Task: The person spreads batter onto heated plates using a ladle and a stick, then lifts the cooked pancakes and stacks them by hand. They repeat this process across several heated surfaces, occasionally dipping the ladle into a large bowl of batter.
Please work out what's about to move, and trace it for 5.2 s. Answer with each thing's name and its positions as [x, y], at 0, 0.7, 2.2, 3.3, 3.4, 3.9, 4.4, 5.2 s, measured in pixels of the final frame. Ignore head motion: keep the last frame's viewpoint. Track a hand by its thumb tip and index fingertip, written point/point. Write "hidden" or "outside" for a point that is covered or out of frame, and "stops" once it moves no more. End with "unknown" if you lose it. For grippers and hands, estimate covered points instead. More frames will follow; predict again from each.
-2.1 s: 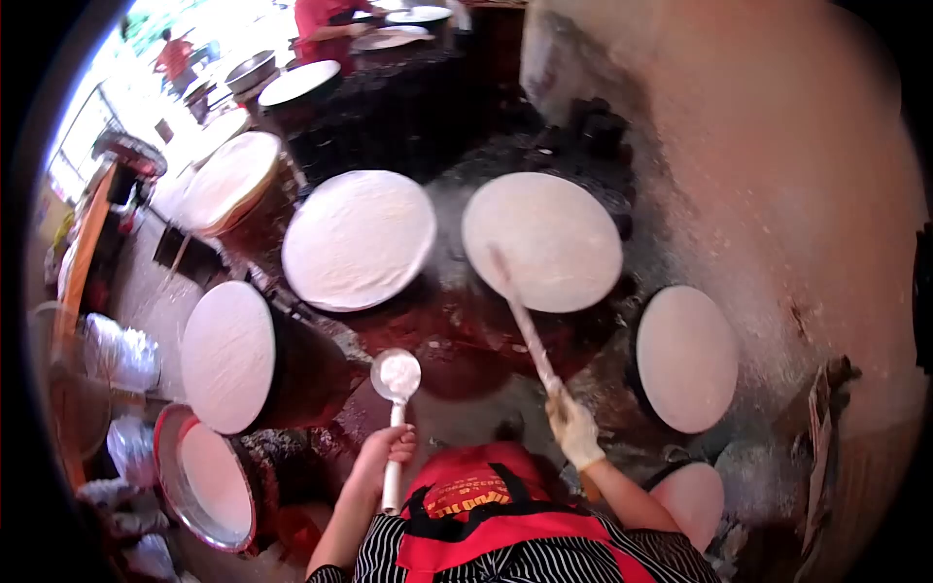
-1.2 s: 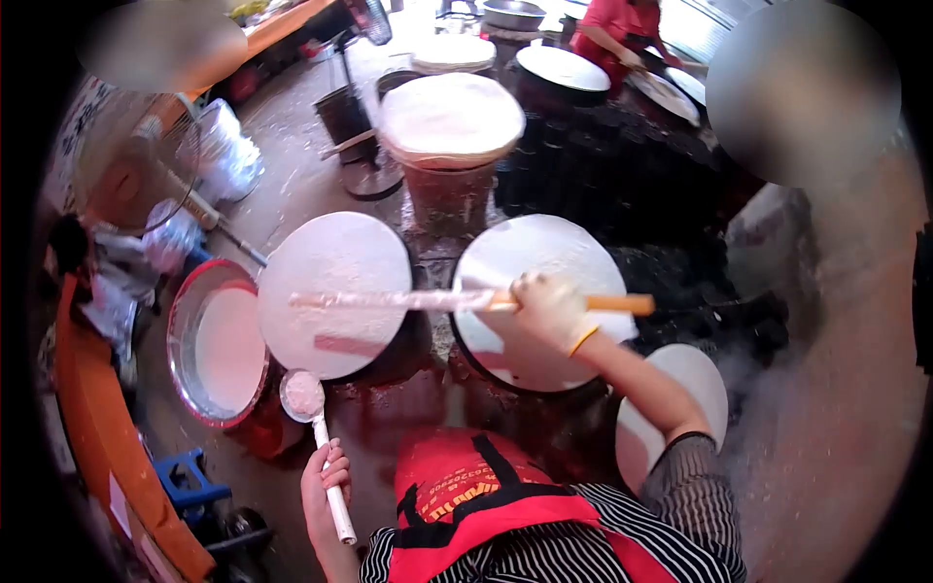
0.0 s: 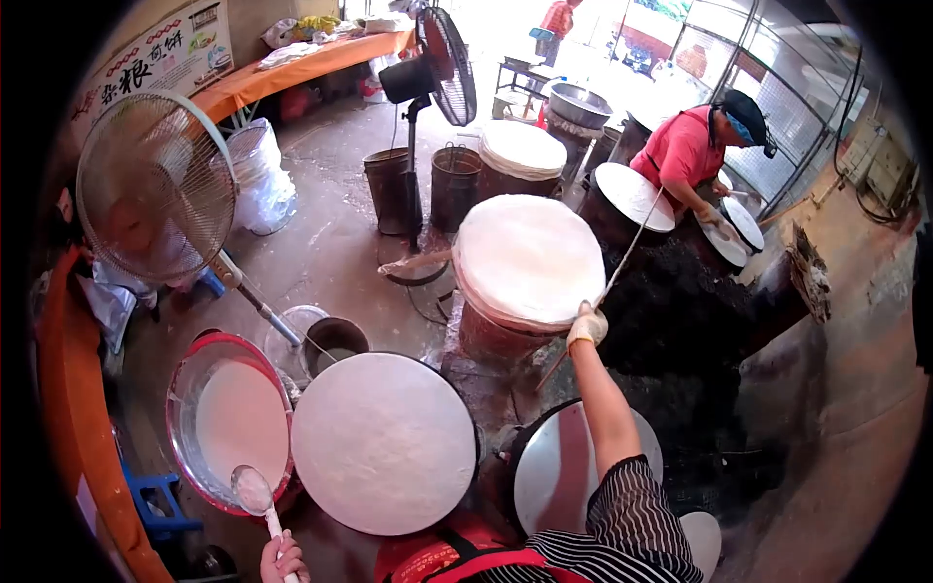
metal ladle with white handle: [270, 517] [209, 444] [197, 523] [686, 486] [706, 472] [498, 574] [420, 579] outside
long flat wooden stick: [602, 294] [216, 436] [324, 546] [632, 562] [632, 554] [633, 522] [614, 538] [615, 529]
left hand: [274, 540]/[285, 534] [203, 455]/[205, 444] [186, 529]/[198, 544] [654, 511]/[659, 504] [673, 497]/[677, 496] [509, 581]/outside outside outside
right hand: [588, 297]/[587, 302] [246, 478]/[230, 450] outside/[366, 582] [612, 582]/[624, 571] [619, 570]/[626, 558] [630, 525]/[638, 516] [607, 545]/[615, 534] [619, 544]/[612, 532]

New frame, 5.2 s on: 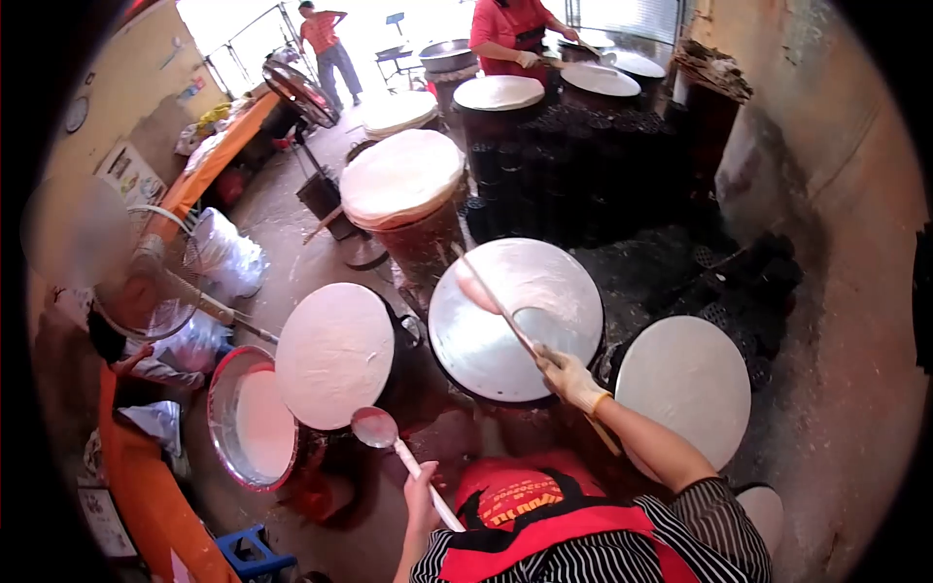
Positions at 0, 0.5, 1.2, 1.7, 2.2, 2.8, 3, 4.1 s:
metal ladle with white handle: [407, 458] [418, 461] [417, 479] [395, 451] [329, 497] [354, 503] [373, 491] [425, 470]
long flat wooden stick: [531, 345] [530, 344] [538, 343] [541, 406] [411, 362] [449, 425] [510, 436] [589, 372]
left hand: [431, 465]/[432, 463] [443, 467]/[439, 457] [443, 486]/[437, 478] [413, 468]/[415, 456] [345, 506]/[347, 496] [372, 515]/[374, 503] [393, 507]/[394, 494] [429, 475]/[438, 478]
right hand: [540, 358]/[538, 353] [547, 355]/[542, 349] [554, 349]/[546, 343] [571, 436]/[560, 431] [406, 363]/[405, 362] [441, 417]/[451, 402] [510, 453]/[517, 436] [580, 388]/[592, 372]

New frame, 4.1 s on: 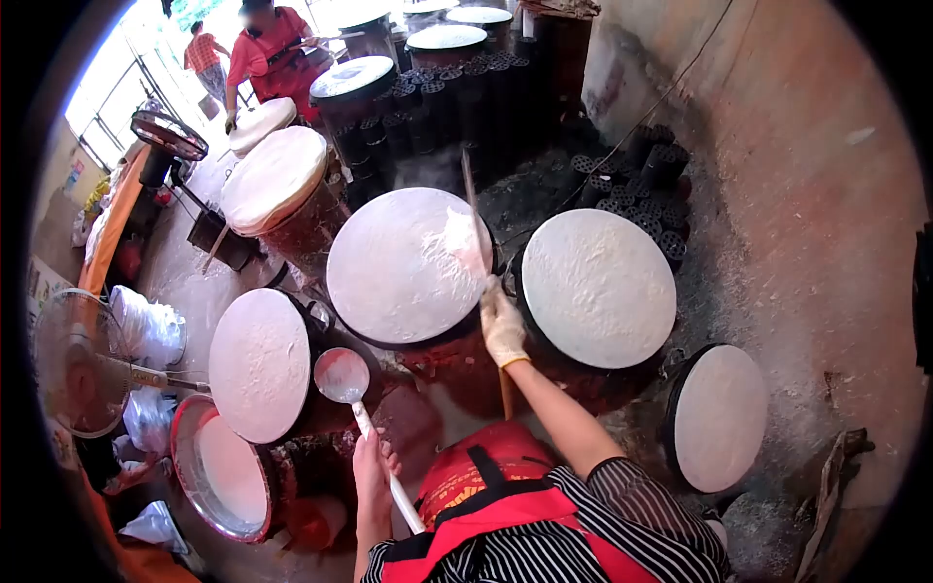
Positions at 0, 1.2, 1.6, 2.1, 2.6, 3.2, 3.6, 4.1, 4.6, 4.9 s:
metal ladle with white handle: [366, 427] [405, 330] [378, 375] [365, 475] [340, 533] [284, 541] [252, 550] [232, 530] [186, 453] [168, 390]
long flat wooden stick: [487, 280] [474, 336] [491, 310] [417, 368] [370, 380] [269, 446] [235, 454] [153, 348] [277, 111] [321, 143]
thin round pancake: [259, 364] [259, 364] [259, 364] [259, 364] [259, 364] [259, 364] [253, 371] [209, 340] [247, 163] [271, 179]
left hand: [371, 431]/[382, 431] [414, 326]/[415, 331] [378, 363]/[389, 366] [368, 478]/[378, 475] [341, 535]/[349, 529] [285, 542]/[289, 538] [252, 551]/[256, 547] [233, 531]/[238, 529] [186, 462]/[191, 453] [167, 411]/[171, 398]
right hand: [483, 297]/[491, 280] [478, 348]/[474, 337] [495, 318]/[494, 307] [461, 392]/[452, 376] [395, 396]/[388, 381] [300, 451]/[291, 439] [252, 448]/[240, 435] [159, 344]/[165, 336] [263, 111]/[273, 117] [311, 154]/[319, 155]

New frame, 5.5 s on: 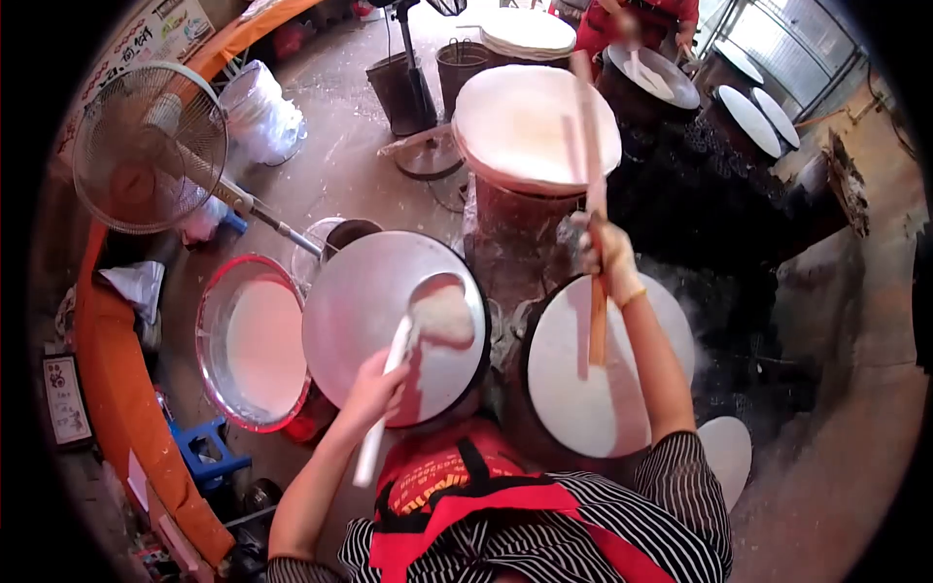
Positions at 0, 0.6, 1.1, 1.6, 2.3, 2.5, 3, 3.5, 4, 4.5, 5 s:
metal ladle with white handle: [401, 356] [307, 333] [257, 460] [246, 427] [313, 478] [331, 502] [349, 514] [348, 525] [304, 488] [262, 521] [274, 528]
long flat wooden stick: [596, 211] [420, 391] [385, 401] [392, 404] [386, 388] [451, 366] [438, 329] [413, 372] [439, 453] [293, 383] [379, 460]
left hand: [409, 370]/[412, 367] [310, 340]/[308, 323] [261, 457]/[270, 473] [252, 433]/[266, 444] [317, 477]/[327, 477] [336, 498]/[340, 503] [343, 513]/[356, 520] [344, 526]/[354, 529] [293, 486]/[314, 487] [264, 524]/[273, 524] [274, 529]/[284, 529]
right hand: [595, 213]/[579, 223] [412, 404]/[429, 383] [377, 406]/[388, 389] [386, 409]/[397, 391] [384, 391]/[383, 369] [447, 366]/[449, 351] [439, 330]/[439, 315] [424, 379]/[414, 368] [481, 483]/[474, 470] [287, 386]/[295, 373] [378, 462]/[381, 455]

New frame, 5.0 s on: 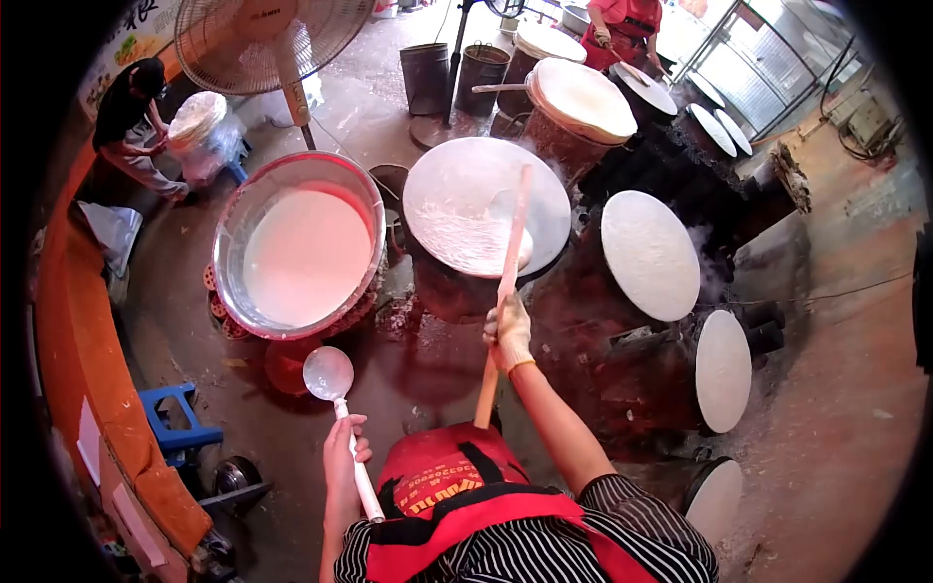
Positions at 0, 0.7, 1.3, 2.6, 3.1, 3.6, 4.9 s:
metal ladle with white handle: [344, 420] [445, 367] [497, 347] [479, 312] [502, 262] [415, 373] outside
long flat wooden stick: [506, 296] [521, 303] [590, 255] [550, 281] [548, 280] [569, 275] outside
left hand: [345, 419]/[360, 419] [447, 365]/[461, 366] [498, 340]/[501, 331] [484, 313]/[488, 319] [507, 246]/[510, 252] [423, 364]/[426, 368] outside
right hand: [512, 292]/[504, 295] [535, 310]/[520, 306] [602, 257]/[589, 262] [564, 302]/[559, 287] [563, 294]/[551, 288] [566, 301]/[567, 280] outside

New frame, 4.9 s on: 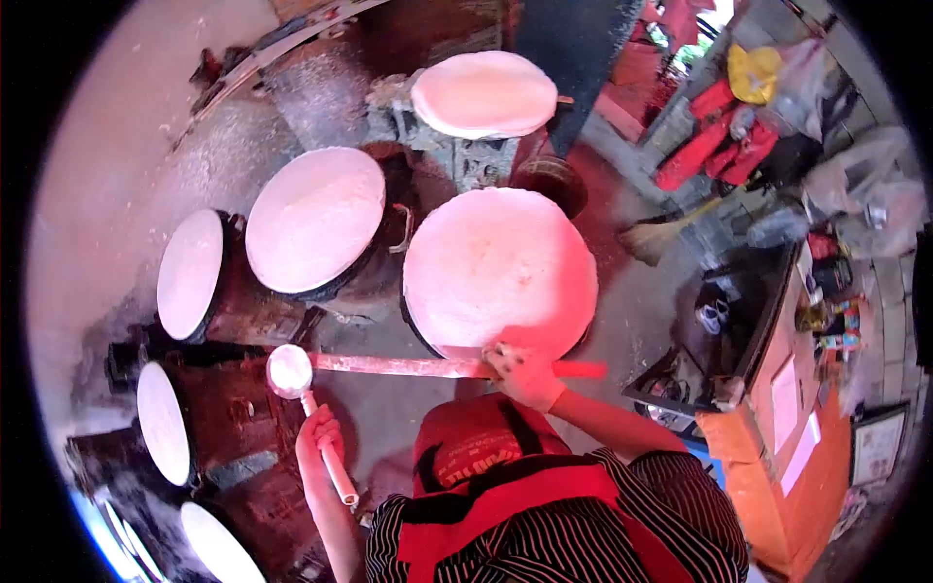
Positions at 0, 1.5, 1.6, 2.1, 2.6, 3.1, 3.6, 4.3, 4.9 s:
metal ladle with white handle: [311, 412] [249, 311] [267, 369] outside outside outside outside outside outside
long flat wooden stick: [455, 367] [469, 117] [465, 123] [354, 528] outside outside outside outside [609, 416]
thin round pancake: [500, 274] [483, 90] stops
left hand: [317, 409]/[315, 415] [252, 339]/[263, 334] [281, 402]/[290, 392] outside outside outside outside outside outside
right hand: [496, 372]/[490, 349] [464, 109]/[466, 115] [444, 126]/[436, 133] [398, 529]/[393, 524] outside outside outside outside [673, 425]/[655, 419]

